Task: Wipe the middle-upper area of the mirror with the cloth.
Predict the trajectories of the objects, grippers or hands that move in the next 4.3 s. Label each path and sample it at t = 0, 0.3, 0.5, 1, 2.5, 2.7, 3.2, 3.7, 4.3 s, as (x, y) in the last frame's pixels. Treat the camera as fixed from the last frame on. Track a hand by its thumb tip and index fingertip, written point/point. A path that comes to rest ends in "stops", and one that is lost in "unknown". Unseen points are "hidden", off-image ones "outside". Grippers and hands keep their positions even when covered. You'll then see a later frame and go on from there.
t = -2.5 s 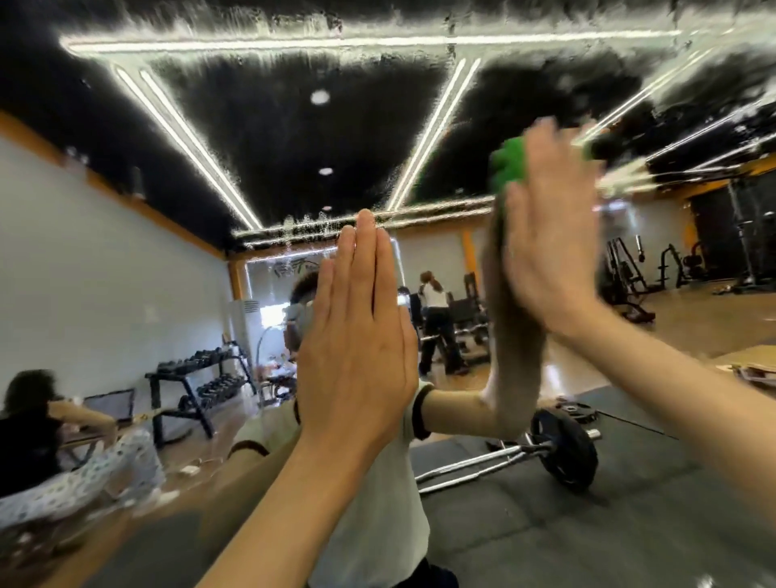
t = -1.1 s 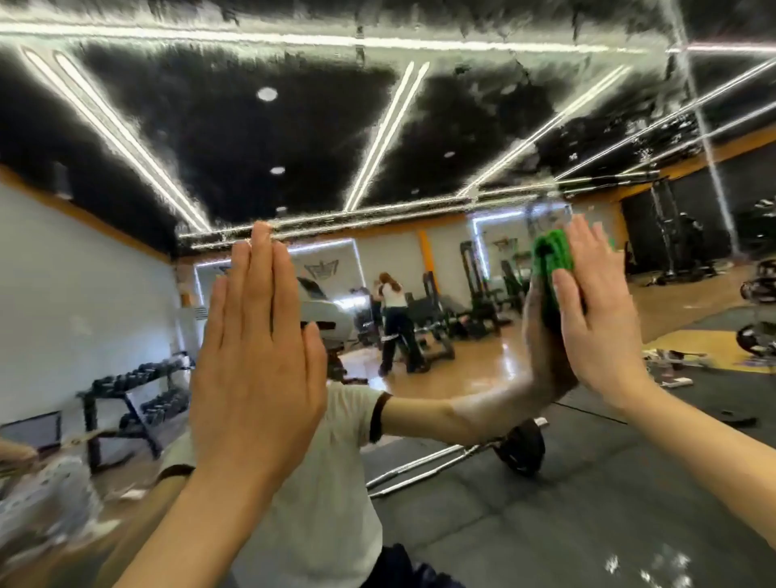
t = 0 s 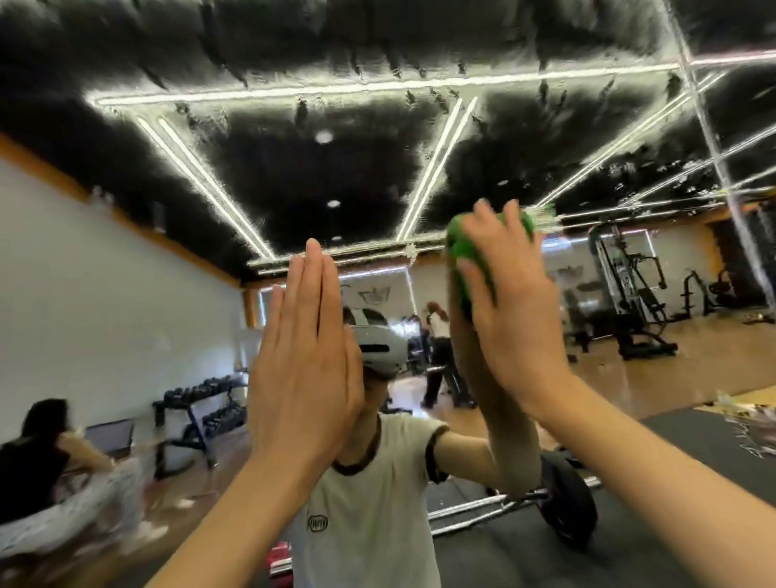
green and black cloth: (483, 249) (433, 227) (447, 281) (449, 249) (437, 229) (463, 232) (464, 269) (421, 324) (360, 194)
right hand: (467, 259)/(462, 222) (416, 259)/(404, 221) (431, 316)/(417, 271) (424, 271)/(419, 237) (410, 285)/(395, 253) (431, 274)/(420, 244) (449, 300)/(436, 253) (414, 372)/(378, 326) (345, 218)/(328, 166)

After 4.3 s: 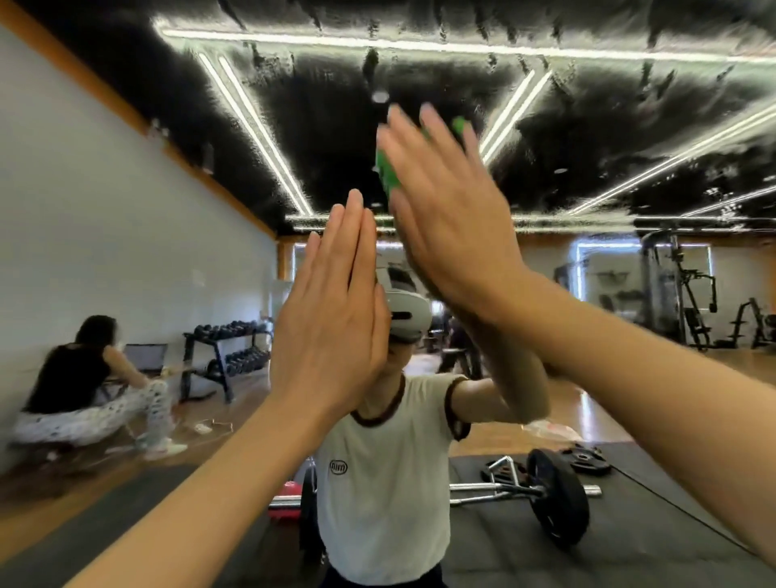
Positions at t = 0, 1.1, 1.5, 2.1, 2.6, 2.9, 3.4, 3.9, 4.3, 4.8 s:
green and black cloth: (418, 160) (635, 281) (478, 242) (585, 151) (557, 136) (699, 148) (739, 204) (727, 279) outside outside
left hand: (373, 278)/(358, 206) (376, 279)/(367, 205) (374, 276)/(363, 205) (476, 246)/(453, 174) (476, 245)/(450, 176) (471, 247)/(451, 177) (623, 272)/(627, 190) (637, 281)/(628, 213) stops
right hand: (399, 184)/(390, 124) (616, 296)/(625, 232) (474, 277)/(449, 222) (578, 176)/(570, 121) (551, 161)/(535, 108) (680, 160)/(707, 104) (707, 222)/(735, 166) (706, 310)/(695, 251) outside outside

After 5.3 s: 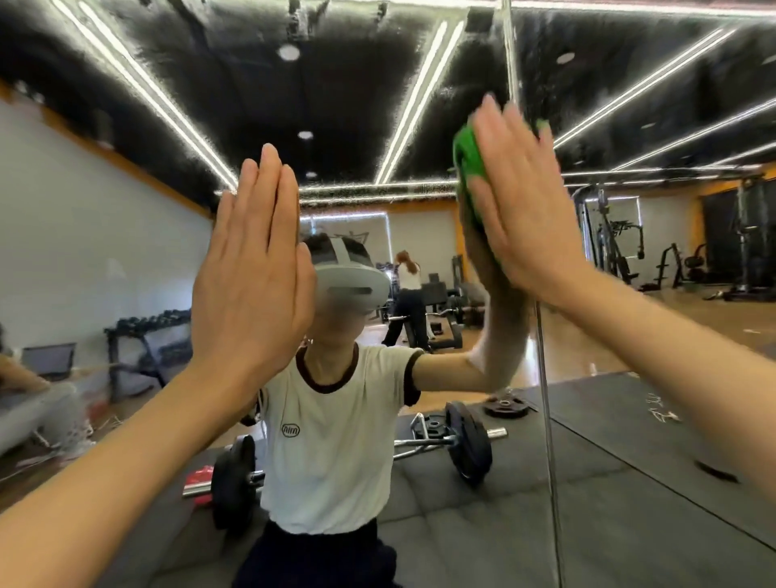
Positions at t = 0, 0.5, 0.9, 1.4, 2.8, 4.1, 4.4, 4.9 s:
green and black cloth: (491, 158) (479, 244) (466, 394) (418, 386) (335, 79) (162, 389) (181, 105) (122, 74)
left hand: (294, 236)/(274, 156) (292, 235)/(271, 155) (295, 234)/(271, 155) (288, 234)/(270, 155) (101, 320)/(57, 237) outside outside outside
right hand: (476, 175)/(483, 116) (466, 267)/(450, 211) (448, 422)/(430, 369) (398, 432)/(365, 389) (305, 72)/(326, 7) (134, 438)/(72, 381) (146, 108)/(160, 35) (85, 82)/(103, 6)

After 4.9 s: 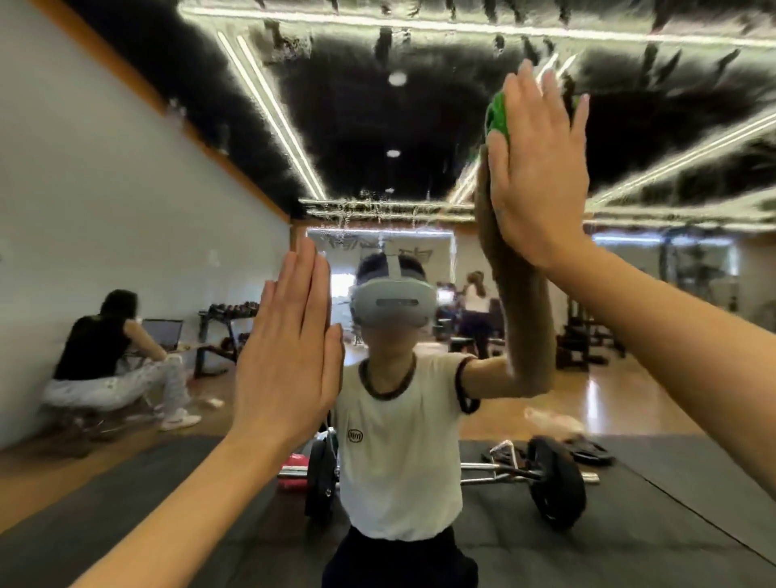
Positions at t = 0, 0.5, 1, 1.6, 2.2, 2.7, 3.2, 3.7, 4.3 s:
green and black cloth: (519, 121) (458, 136) (395, 162) (277, 163) (336, 242) (321, 276) (324, 317) (443, 320) (442, 322)
left hand: (333, 317)/(315, 249) (320, 323)/(311, 250) (245, 317)/(229, 249) (249, 315)/(229, 249) (249, 317)/(228, 250) (250, 319)/(233, 251) (248, 317)/(227, 252) (246, 319)/(225, 254) (128, 322)/(100, 258)
right hand: (498, 127)/(518, 71) (433, 144)/(441, 83) (377, 180)/(374, 123) (262, 187)/(261, 135) (324, 270)/(321, 213) (310, 311)/(291, 254) (303, 358)/(289, 297) (411, 341)/(427, 280) (402, 344)/(425, 279)

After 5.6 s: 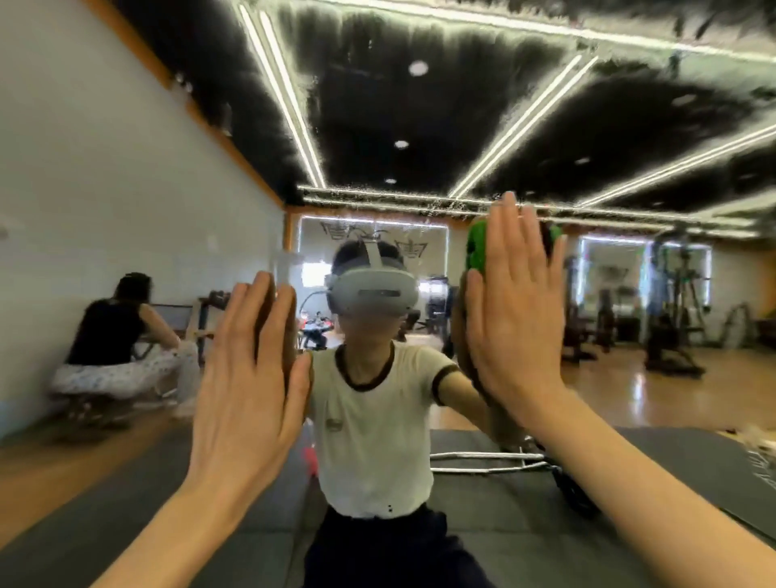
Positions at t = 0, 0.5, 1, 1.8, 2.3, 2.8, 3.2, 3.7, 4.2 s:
green and black cloth: (507, 249) (483, 258) (561, 224) (335, 208) (374, 203) (345, 210) (274, 203) (300, 270) (361, 349)
left hand: (299, 347)/(274, 285) (299, 343)/(271, 281) (302, 349)/(274, 281) (282, 356)/(261, 288) (265, 413)/(253, 346) (242, 413)/(224, 343) (202, 402)/(169, 335) (195, 408)/(168, 341) (201, 406)/(167, 341)
right hand: (478, 263)/(504, 203) (459, 274)/(483, 213) (544, 227)/(577, 178) (317, 239)/(313, 191) (360, 221)/(355, 172) (335, 230)/(329, 172) (274, 242)/(247, 182) (303, 310)/(271, 248) (337, 397)/(310, 339)

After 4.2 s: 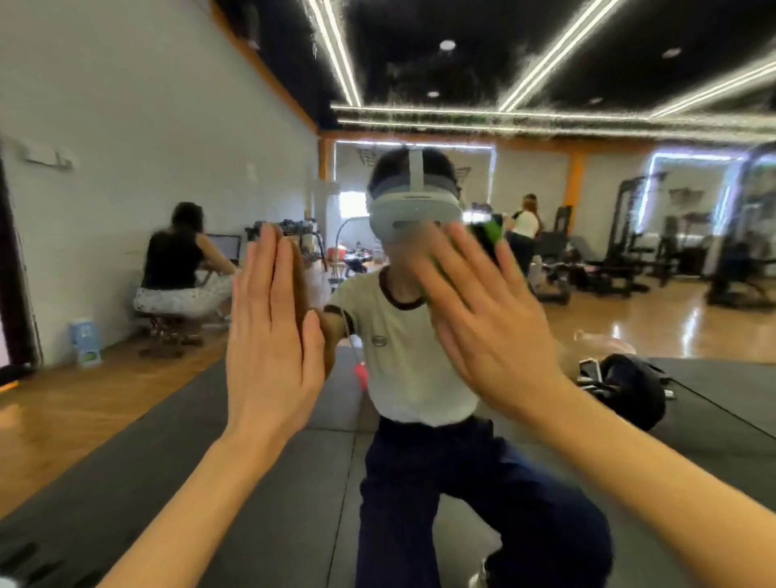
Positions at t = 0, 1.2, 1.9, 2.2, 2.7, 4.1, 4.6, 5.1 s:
green and black cloth: (470, 245) (621, 215) (664, 390) (726, 254) (747, 218) outside outside outside
left hand: (307, 302)/(272, 237) (464, 322)/(459, 251) (577, 332)/(612, 256) (587, 328)/(605, 260) (590, 326)/(600, 253) (757, 327)/outside outside outside
right hand: (439, 296)/(418, 232) (586, 243)/(617, 179) (627, 408)/(636, 352) (696, 276)/(738, 215) (724, 229)/(749, 165) outside outside outside

